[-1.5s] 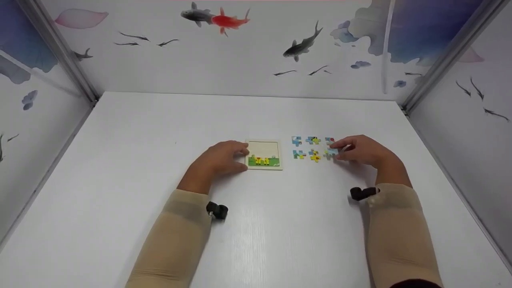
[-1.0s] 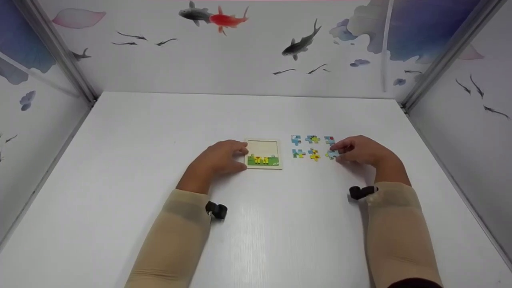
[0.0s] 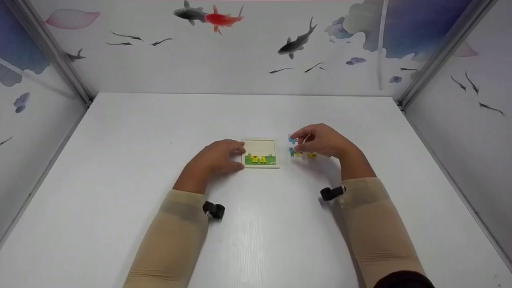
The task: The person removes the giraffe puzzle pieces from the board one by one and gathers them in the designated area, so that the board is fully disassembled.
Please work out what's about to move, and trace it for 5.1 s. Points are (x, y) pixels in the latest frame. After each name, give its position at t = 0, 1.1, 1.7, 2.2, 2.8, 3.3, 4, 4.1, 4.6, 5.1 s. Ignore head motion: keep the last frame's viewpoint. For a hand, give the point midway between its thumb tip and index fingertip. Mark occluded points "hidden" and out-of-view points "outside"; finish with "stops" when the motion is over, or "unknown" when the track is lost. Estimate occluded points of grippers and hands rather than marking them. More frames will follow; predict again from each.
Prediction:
green and yellow corner puzzle piece: (250, 160) (250, 160) (251, 159) (250, 159) (265, 152) (292, 157) (298, 169) stops
right hand: (296, 145) (258, 159) (259, 160) (257, 161) (271, 154) (299, 158) (304, 170) (304, 171) (302, 169) (279, 162)

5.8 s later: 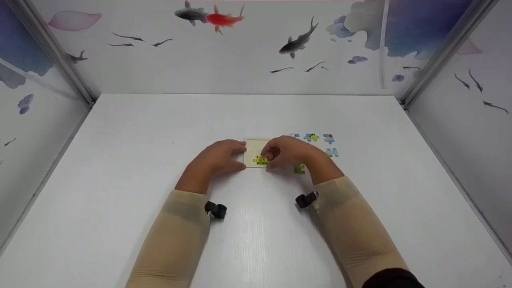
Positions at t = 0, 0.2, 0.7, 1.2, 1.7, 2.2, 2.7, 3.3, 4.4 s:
yellow giraffe body puzzle piece: (262, 160) (262, 160) (262, 160) (262, 160) (262, 159) (274, 155) (313, 162) (318, 167) (317, 168)
right hand: (269, 164) (270, 163) (270, 164) (271, 162) (271, 159) (285, 156) (321, 163) (326, 166) (280, 153)

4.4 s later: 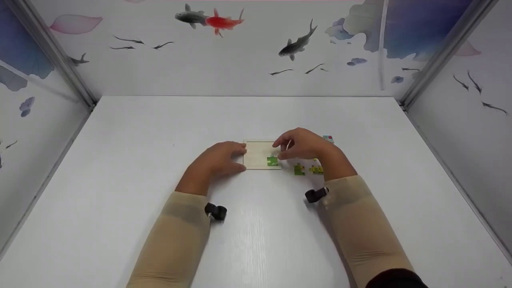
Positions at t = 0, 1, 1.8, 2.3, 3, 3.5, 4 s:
green corner puzzle piece: (272, 162) (272, 160) (274, 157) (315, 158) (337, 168) stops
right hand: (280, 155) (277, 162) (280, 159) (319, 160) (341, 170) (340, 166) (320, 153)

